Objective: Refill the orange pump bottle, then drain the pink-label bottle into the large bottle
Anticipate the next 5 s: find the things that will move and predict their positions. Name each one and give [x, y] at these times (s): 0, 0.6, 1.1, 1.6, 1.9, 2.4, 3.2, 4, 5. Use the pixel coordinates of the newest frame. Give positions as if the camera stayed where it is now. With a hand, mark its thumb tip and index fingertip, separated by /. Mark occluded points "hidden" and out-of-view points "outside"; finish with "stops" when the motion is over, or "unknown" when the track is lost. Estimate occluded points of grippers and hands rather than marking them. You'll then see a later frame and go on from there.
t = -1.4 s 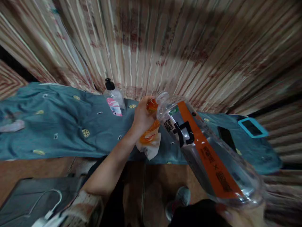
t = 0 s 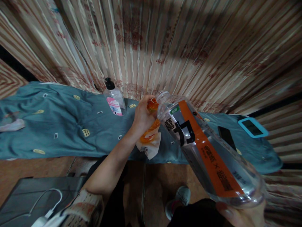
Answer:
right hand: [215, 195]/[230, 155] [208, 197]/[229, 154] [209, 197]/[238, 160] [202, 199]/[239, 160] [204, 199]/[241, 162] [203, 199]/[241, 162] [210, 195]/[242, 159] [212, 199]/[230, 158] [215, 202]/[230, 159]

